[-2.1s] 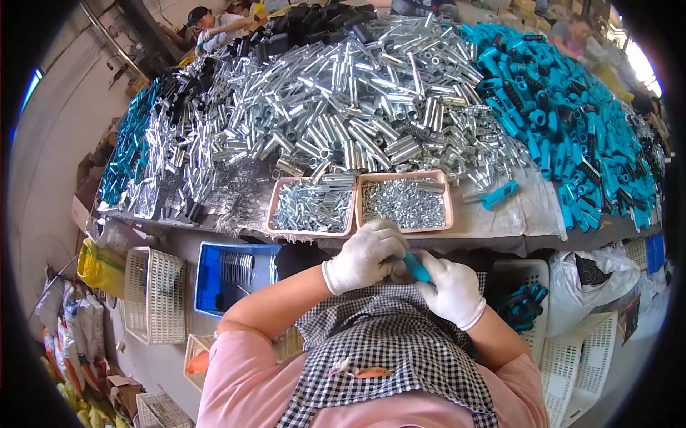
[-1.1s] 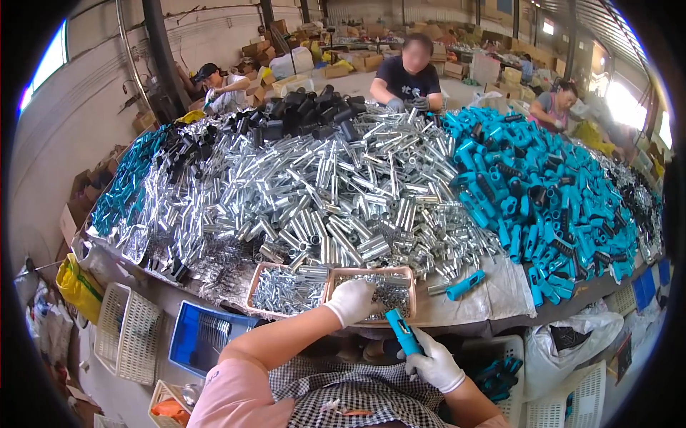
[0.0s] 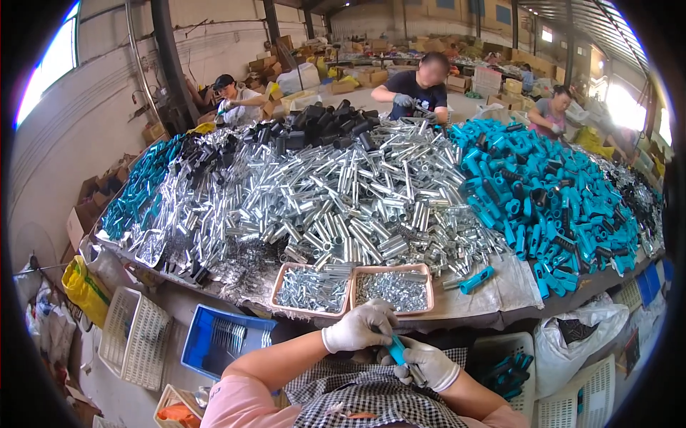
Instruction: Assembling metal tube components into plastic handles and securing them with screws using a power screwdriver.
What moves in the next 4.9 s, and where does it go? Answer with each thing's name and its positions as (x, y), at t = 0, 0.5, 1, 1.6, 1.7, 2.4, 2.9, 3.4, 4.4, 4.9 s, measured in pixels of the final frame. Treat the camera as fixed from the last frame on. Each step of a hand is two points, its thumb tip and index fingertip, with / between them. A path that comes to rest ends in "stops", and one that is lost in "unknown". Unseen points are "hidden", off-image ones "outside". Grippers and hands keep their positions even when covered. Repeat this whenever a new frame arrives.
teal plastic sleeve with metal tube: (397, 351) (398, 355) (396, 360) (424, 313) (428, 309) (431, 310) (412, 313) (362, 352) (351, 321) (386, 333)
black plastic grip sleeve: hidden hidden hidden hidden hidden hidden (374, 240) (360, 327) (349, 323) (383, 335)
left hand: (388, 342)/(385, 337) (384, 355)/(388, 342) (382, 367)/(379, 353) (390, 292)/(382, 271) (385, 283)/(378, 266) (376, 146)/(358, 130) (374, 246)/(378, 226) (359, 305)/(366, 306) (365, 335)/(357, 325) (388, 345)/(384, 330)
right hand: (404, 350)/(387, 341) (399, 362)/(387, 345) (398, 375)/(398, 349) (436, 325)/(420, 313) (441, 320)/(423, 312) (439, 315)/(424, 320) (436, 323)/(404, 317) (362, 353)/(351, 352) (404, 270)/(404, 258) (425, 324)/(423, 315)

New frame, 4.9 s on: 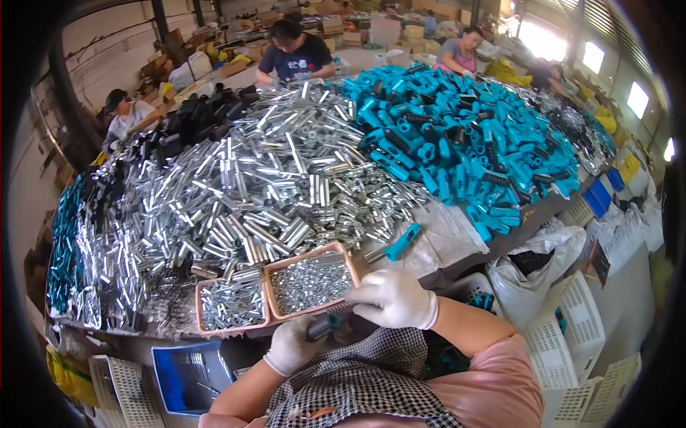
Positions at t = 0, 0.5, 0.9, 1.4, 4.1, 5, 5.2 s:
teal plastic sleeve with metal tube: (320, 327) (340, 321) (334, 324) (311, 335) (282, 353) (264, 300) (253, 320)
black plastic grip sleeve: (318, 330) (339, 322) (332, 325) (334, 330) (298, 347) (288, 327) (264, 349)
teal pistol-grip handle: hidden hidden hidden (392, 305) (333, 325) (319, 361) (286, 372)
left hand: (328, 339)/(317, 324) (349, 330)/(339, 316) (342, 333)/(333, 319) (311, 337)/(310, 328) (309, 358)/(300, 350) (254, 296)/(257, 283) (237, 302)/(261, 299)
right hand: (354, 315)/(348, 306) (392, 297)/(378, 252) (484, 182)/(481, 153) (394, 316)/(374, 305) (361, 324)/(340, 309) (329, 384)/(304, 343) (343, 313)/(335, 283)

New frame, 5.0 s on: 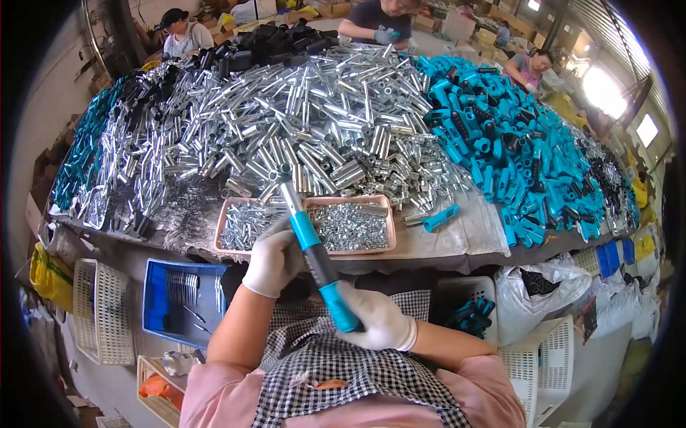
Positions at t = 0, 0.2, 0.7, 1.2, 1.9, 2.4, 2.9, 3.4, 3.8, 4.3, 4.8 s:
teal plastic sleeve with metal tube: (304, 230) (284, 248) (316, 280) (327, 314) (313, 314) (312, 318) (316, 318) (317, 319) (312, 317) (299, 286) (352, 294)
black plastic grip sleeve: (319, 264) (287, 281) hidden hidden hidden hidden hidden hidden (268, 319) (320, 290) hidden
teal pistol-grip handle: (341, 308) (302, 312) (280, 324) (275, 342) (241, 320) (241, 323) (246, 322) (245, 321) (241, 312) (362, 299) (375, 303)
threaded metal nozzle: hidden hidden hidden (366, 299) (371, 302) (369, 307) (369, 308) (369, 312) (365, 313) (260, 277) hidden
left hand: (293, 224)/(300, 212) (276, 225)/(298, 229) (327, 287)/(332, 278) (339, 321)/(346, 313) (328, 326)/(319, 310) (329, 327)/(320, 314) (332, 329)/(323, 316) (333, 331)/(324, 316) (330, 329)/(320, 315) (289, 280)/(303, 278) (360, 294)/(365, 298)
right hand: (340, 335)/(334, 285) (374, 266)/(374, 235) (439, 186)/(442, 180) (379, 307)/(365, 301) (361, 315)/(368, 296) (361, 316)/(370, 313) (359, 322)/(362, 301) (359, 319)/(369, 313) (358, 322)/(369, 324) (352, 318)/(340, 286) (361, 305)/(361, 307)

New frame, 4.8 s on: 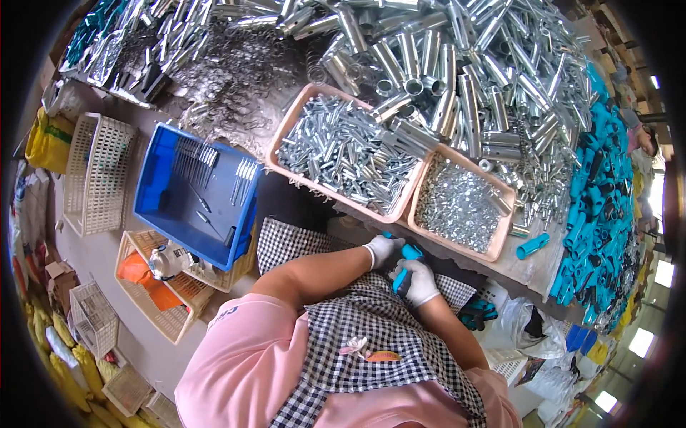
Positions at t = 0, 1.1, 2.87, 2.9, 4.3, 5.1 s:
hollow metal tube: hidden hidden hidden hidden (520, 250) (427, 299)
left hand: (395, 239)/(397, 243) (357, 247)/(355, 245) (406, 296)/(404, 286) (407, 297)/(404, 287) (476, 20)/outside (398, 243)/(434, 192)
right hand: (397, 261)/(395, 260) (353, 223)/(348, 223) (410, 336)/(408, 336) (407, 333)/(405, 334) (537, 240)/(525, 222) (408, 317)/(407, 289)

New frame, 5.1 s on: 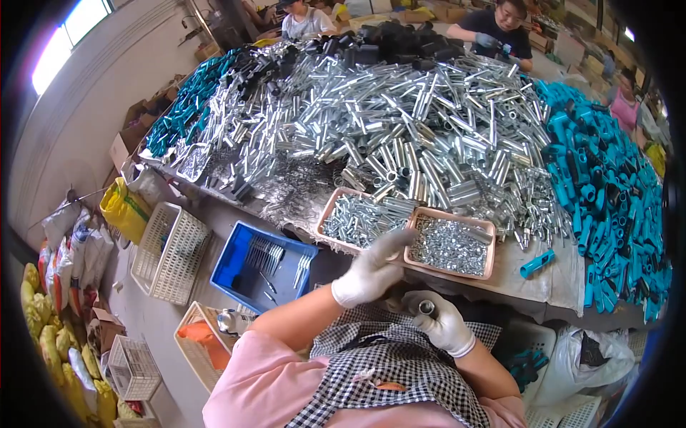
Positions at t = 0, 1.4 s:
hollow metal tube: (427, 309) (471, 257)
left hand: (394, 266)/(408, 229) (431, 281)/(433, 257)
right hand: (411, 321)/(412, 305) (451, 277)/(459, 260)

